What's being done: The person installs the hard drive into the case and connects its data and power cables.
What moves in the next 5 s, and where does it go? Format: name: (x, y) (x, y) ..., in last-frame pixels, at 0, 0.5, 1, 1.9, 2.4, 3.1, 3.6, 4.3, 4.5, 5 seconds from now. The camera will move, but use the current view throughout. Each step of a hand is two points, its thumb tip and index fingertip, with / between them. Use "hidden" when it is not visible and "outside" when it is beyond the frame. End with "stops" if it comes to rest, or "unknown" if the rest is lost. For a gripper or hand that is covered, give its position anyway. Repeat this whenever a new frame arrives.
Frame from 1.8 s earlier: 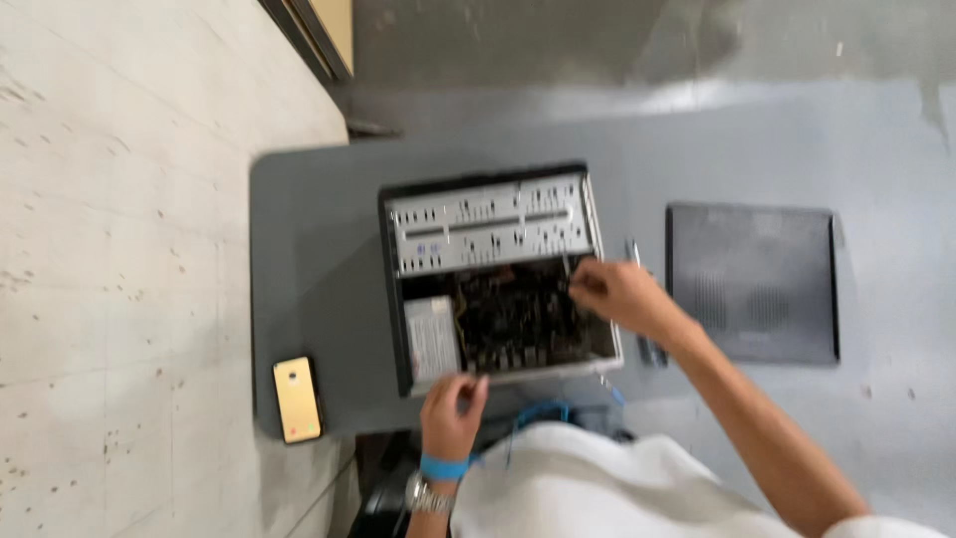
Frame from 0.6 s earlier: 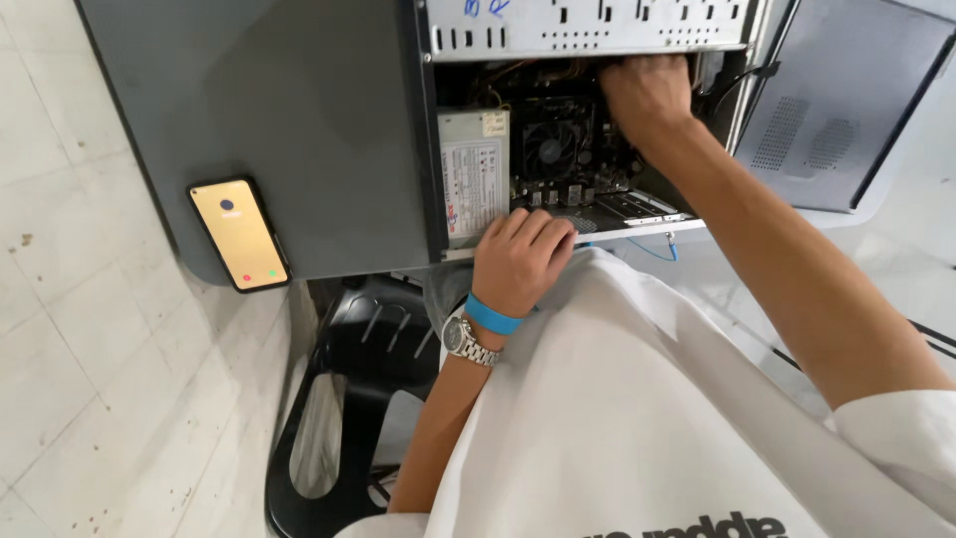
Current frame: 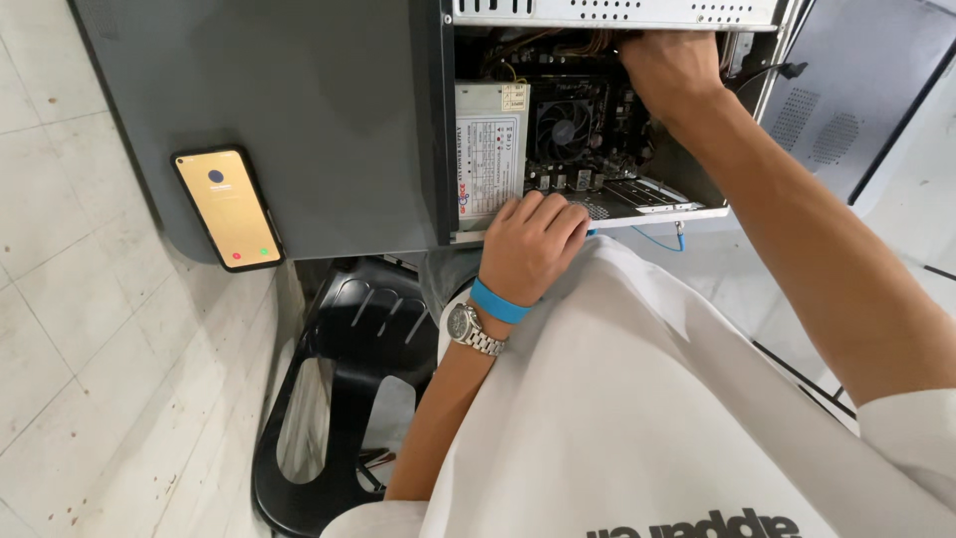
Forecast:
right hand: (658, 74)/(647, 66) (660, 72)/(647, 75) (660, 69)/(651, 65) (653, 72)/(654, 71) (654, 70)/(659, 80) (664, 81)/(655, 82) (686, 82)/(677, 97) (684, 81)/(672, 85) (685, 88)/(674, 84) (658, 74)/(658, 78)

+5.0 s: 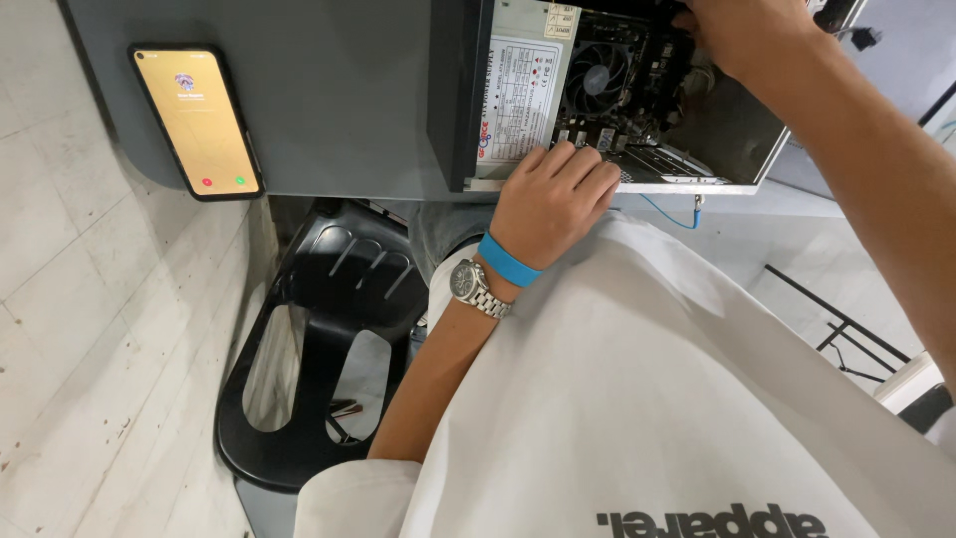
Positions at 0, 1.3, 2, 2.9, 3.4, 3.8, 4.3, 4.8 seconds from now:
left hand: (611, 175)/(604, 189) (610, 171)/(602, 190) (614, 174)/(604, 187) (593, 185)/(580, 191) (586, 169)/(569, 177) (579, 171)/(563, 179) stops
right hand: (701, 24)/(701, 28) (700, 16)/(704, 21) (719, 5)/(698, 15) outside (646, 24)/(627, 0) (659, 4)/outside outside (833, 85)/(922, 23)

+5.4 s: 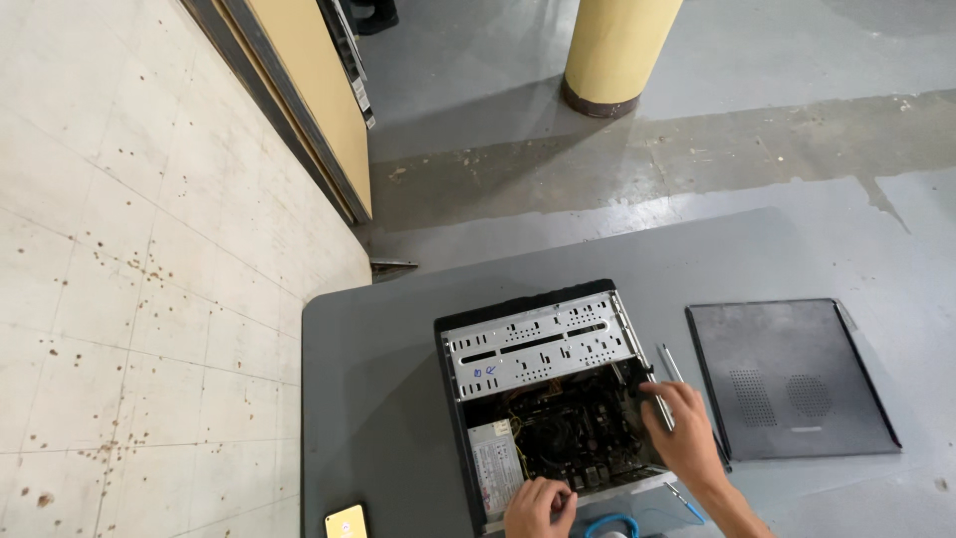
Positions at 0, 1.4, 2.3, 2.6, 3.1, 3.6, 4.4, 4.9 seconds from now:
black SATA data cable: (636, 393) (625, 397) (603, 398) (611, 404) (608, 405) hidden hidden hidden
left hand: (576, 496)/(570, 507) (573, 505)/(571, 507) (597, 396)/(595, 392) (608, 387)/(630, 365) (619, 390)/(625, 375) stops
right hand: (648, 417)/(643, 396) (632, 406)/(636, 402) (620, 398)/(612, 403) (623, 403)/(613, 406) (613, 409)/(608, 407) (614, 410)/(610, 403) (615, 404)/(623, 399) (611, 400)/(608, 408)

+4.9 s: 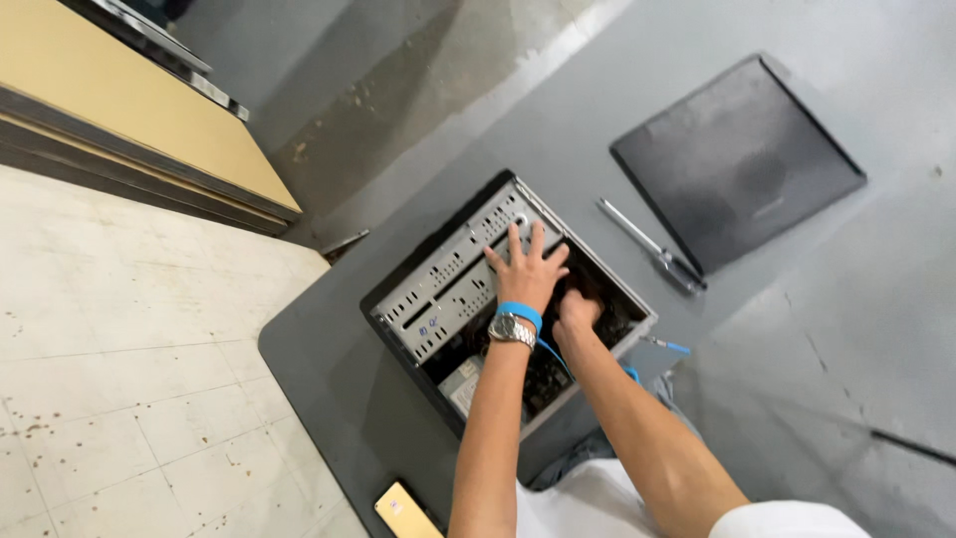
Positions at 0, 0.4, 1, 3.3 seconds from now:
left hand: (569, 278)/(564, 253) (569, 274)/(564, 256) (568, 272)/(563, 256) (443, 527)/outside

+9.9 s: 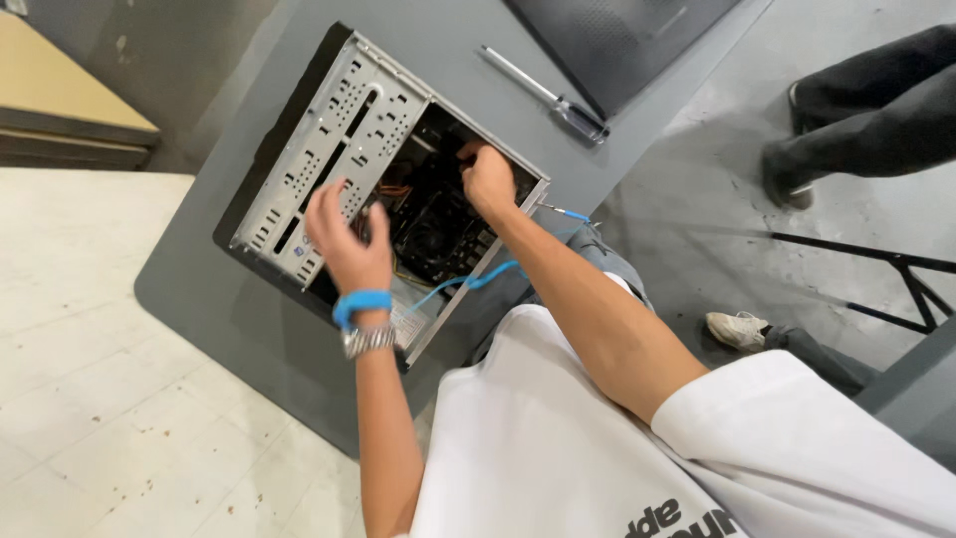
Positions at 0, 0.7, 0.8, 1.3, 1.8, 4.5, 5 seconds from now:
left hand: (371, 213)/(342, 189) (439, 154)/(390, 106) stops
right hand: (466, 174)/(455, 156) (458, 202)/(460, 199) (462, 196)/(460, 199) (461, 208)/(462, 219) (453, 170)/(457, 162) (459, 239)/(459, 216) (463, 235)/(459, 217)

